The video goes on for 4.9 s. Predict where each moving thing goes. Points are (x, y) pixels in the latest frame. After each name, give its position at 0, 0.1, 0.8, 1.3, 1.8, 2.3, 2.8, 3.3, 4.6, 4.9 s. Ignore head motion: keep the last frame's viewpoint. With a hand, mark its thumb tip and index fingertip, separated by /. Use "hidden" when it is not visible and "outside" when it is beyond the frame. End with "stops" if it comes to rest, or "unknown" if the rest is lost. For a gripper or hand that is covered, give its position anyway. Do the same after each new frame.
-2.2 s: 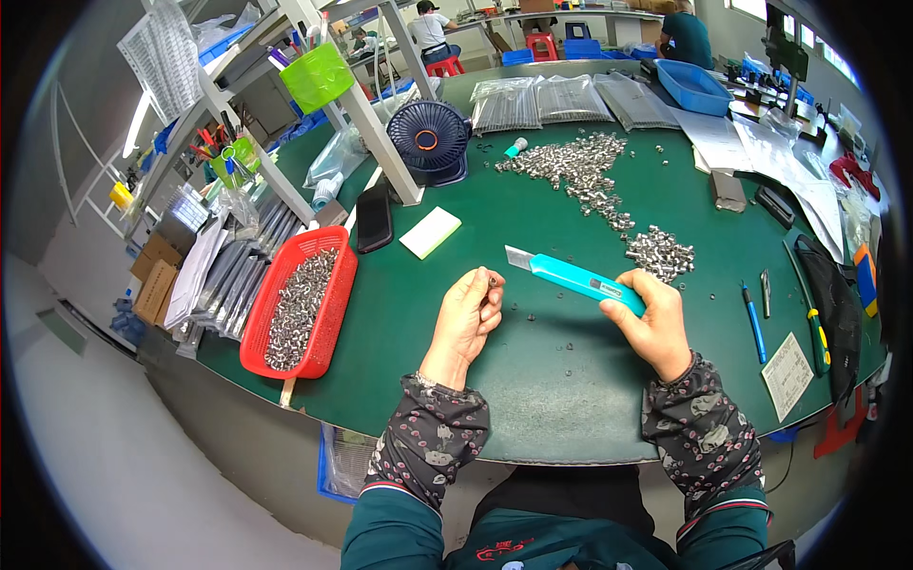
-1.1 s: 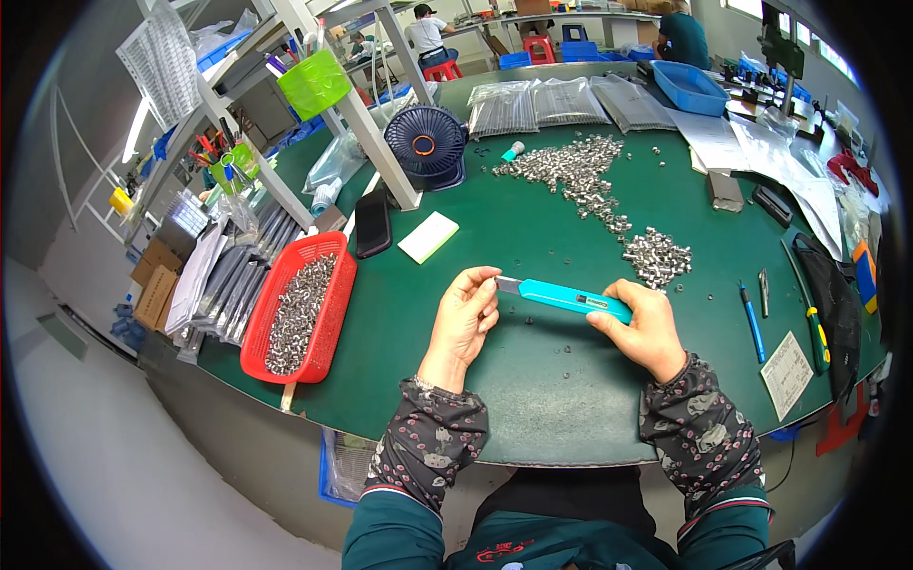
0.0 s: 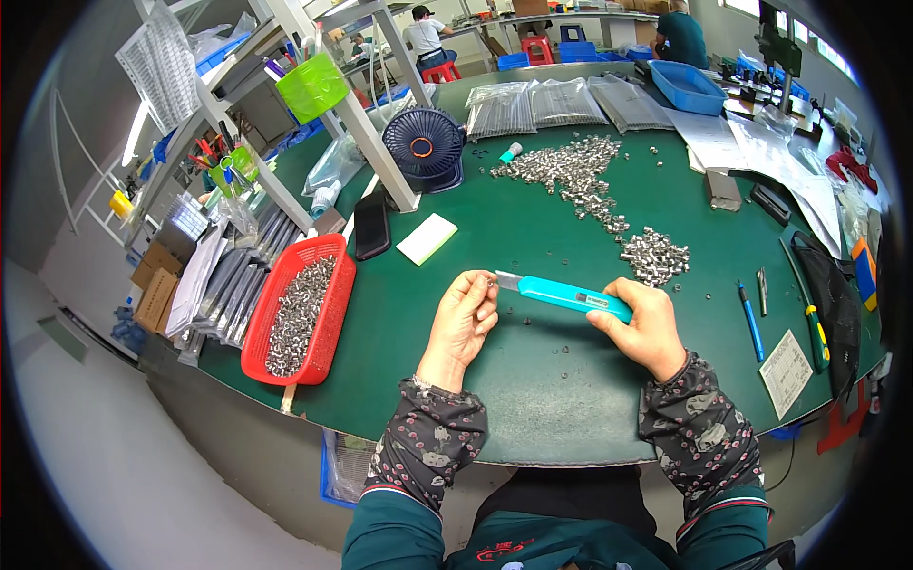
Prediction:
teal utility knife: (565, 295) (562, 299) (563, 297) (561, 302) (578, 264) (579, 257) (558, 265) (561, 269) (566, 296) (567, 295)
small silver metal sleeve: hidden hidden hidden hidden hidden hidden (447, 281) hidden (496, 283) (498, 284)
left hand: (478, 276)/(490, 279) (480, 278)/(490, 278) (475, 275)/(488, 271) (482, 279)/(492, 277) (411, 281)/(413, 280) (294, 310)/(289, 292) (436, 267)/(447, 267) (491, 264)/(500, 263) (484, 270)/(497, 282) (487, 270)/(498, 284)
right hand: (592, 318)/(608, 303) (589, 322)/(606, 307) (587, 317)/(602, 308) (586, 321)/(601, 313) (602, 295)/(620, 285) (602, 286)/(618, 276) (578, 293)/(598, 281) (583, 296)/(600, 279) (592, 314)/(606, 300) (595, 312)/(611, 296)

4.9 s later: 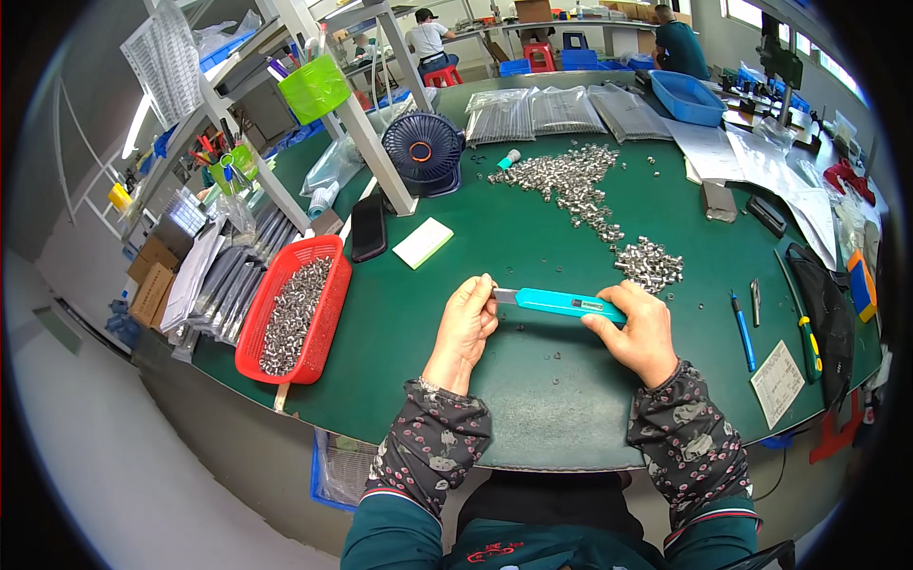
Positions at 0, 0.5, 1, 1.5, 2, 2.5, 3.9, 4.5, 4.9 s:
teal utility knife: (561, 302) (561, 303) (571, 287) (588, 280) (562, 304) (563, 304) (564, 301) (559, 308) (559, 308)
right hand: (588, 320)/(604, 304) (588, 321)/(604, 302) (595, 310)/(612, 296) (613, 309)/(623, 291) (589, 320)/(596, 316) (588, 320)/(600, 308) (588, 319)/(597, 309) (585, 326)/(596, 312) (592, 327)/(604, 307)

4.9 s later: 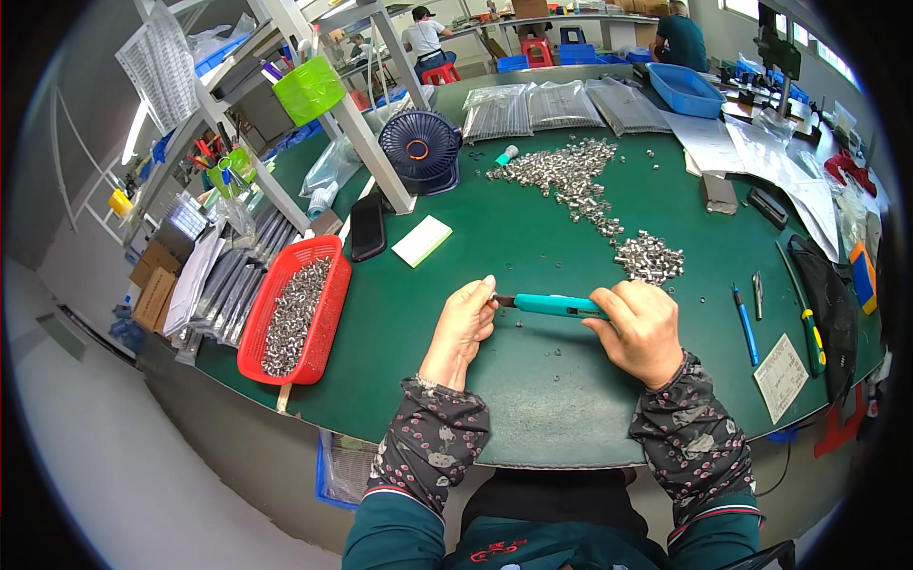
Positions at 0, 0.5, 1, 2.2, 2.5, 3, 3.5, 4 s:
teal utility knife: (558, 305) (567, 287) (564, 291) (563, 300) (564, 296) (563, 300) (562, 299) (576, 270)
left hand: (488, 275)/(489, 299) (475, 272)/(493, 278) (479, 275)/(489, 271) (475, 272)/(487, 276) (483, 276)/(490, 270) (493, 283)/(494, 273) (490, 284)/(491, 276) (382, 263)/(384, 267)
right hand: (592, 323)/(602, 303) (596, 310)/(610, 289) (592, 313)/(605, 292) (587, 322)/(600, 300) (590, 318)/(602, 299) (587, 320)/(598, 306) (591, 317)/(605, 299) (603, 299)/(617, 280)

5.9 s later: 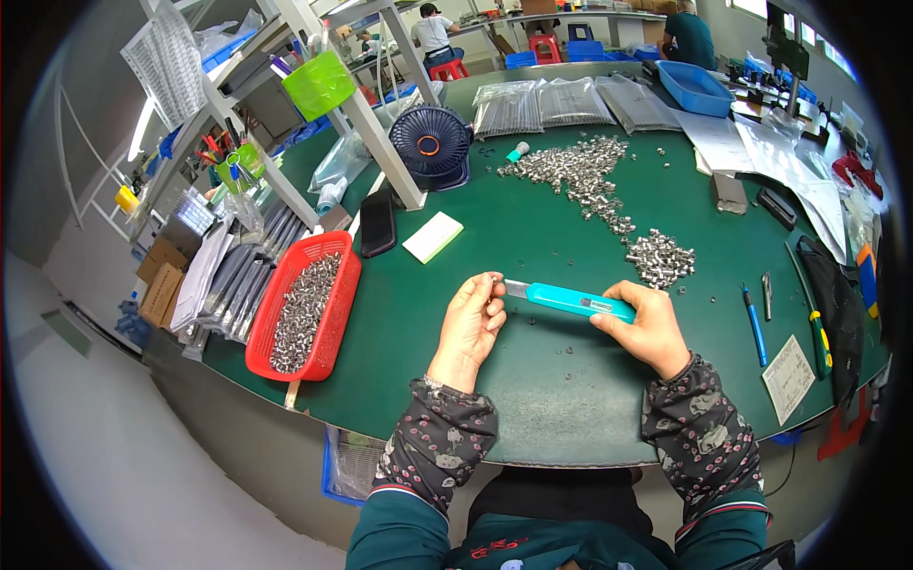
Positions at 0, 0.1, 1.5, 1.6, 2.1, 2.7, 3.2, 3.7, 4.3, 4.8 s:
teal utility knife: (571, 301) (571, 301) (571, 297) (571, 299) (571, 297) (572, 299) (568, 304) (568, 301) (567, 296) (585, 279)
left hand: (484, 276)/(496, 276) (484, 275)/(497, 278) (487, 279)/(496, 271) (487, 278)/(497, 271) (497, 281)/(504, 274) (503, 285)/(504, 273) (494, 280)/(504, 273) (491, 278)/(503, 280) (484, 274)/(501, 290) (448, 267)/(456, 267)
right hand: (595, 323)/(607, 304) (595, 323)/(607, 305) (595, 320)/(608, 302) (595, 321)/(607, 303) (596, 320)/(608, 302) (597, 319)/(609, 302) (593, 321)/(599, 317) (595, 321)/(607, 306) (595, 319)/(610, 301) (610, 304)/(624, 290)

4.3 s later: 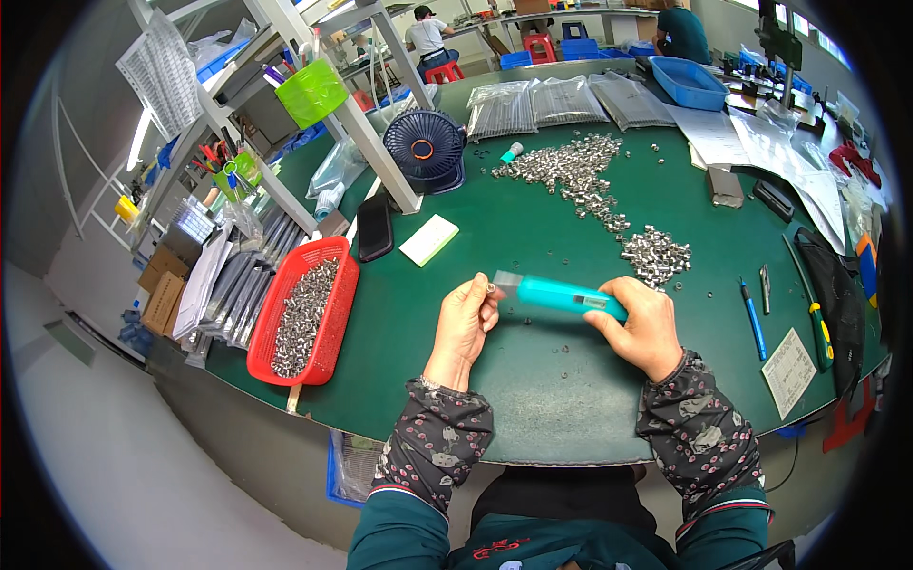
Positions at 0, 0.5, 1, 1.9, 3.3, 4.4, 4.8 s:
teal utility knife: (562, 295) (579, 278) (571, 282) (564, 293) (560, 306) (560, 309) (568, 301)
small silver metal sleeve: hidden hidden hidden (487, 279) (490, 296) (496, 316) (481, 288)
left hand: (479, 275)/(496, 290) (443, 269)/(451, 269) (337, 293)/(328, 280) (476, 279)/(485, 273) (482, 278)/(489, 297) (499, 302)/(486, 318) (476, 279)/(485, 294)
right hand: (591, 317)/(605, 299) (605, 302)/(619, 288) (598, 306)/(614, 291) (589, 317)/(602, 303) (588, 324)/(601, 308) (600, 318)/(612, 296) (600, 317)/(616, 299)

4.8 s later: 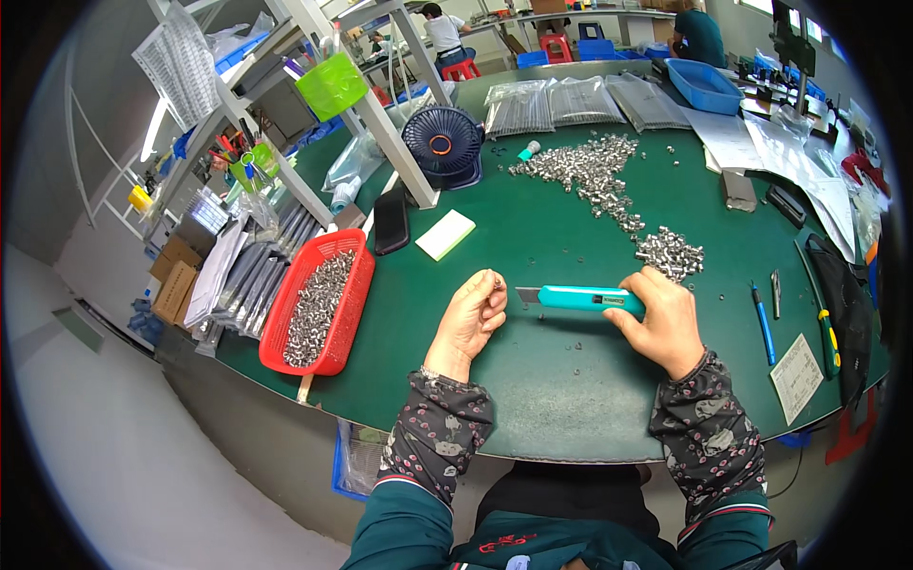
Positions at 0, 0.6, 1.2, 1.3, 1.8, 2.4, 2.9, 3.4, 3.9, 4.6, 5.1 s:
teal utility knife: (582, 298) (572, 301) (574, 298) (573, 297) (596, 262) (590, 273) (571, 299) (571, 303) (573, 293) (575, 286) (568, 303)
left hand: (491, 273)/(499, 289) (497, 278)/(499, 272) (497, 278)/(505, 278) (496, 279)/(504, 279) (491, 272)/(505, 276) (491, 272)/(503, 268) (489, 272)/(499, 272) stops
right hand: (613, 314)/(629, 297) (599, 320)/(612, 316) (600, 316)/(614, 304) (601, 315)/(616, 303) (623, 292)/(641, 276) (618, 300)/(634, 284) (596, 321)/(610, 305) (595, 324)/(605, 315) (594, 319)/(613, 306) (602, 312)/(621, 295) (593, 324)/(606, 314)

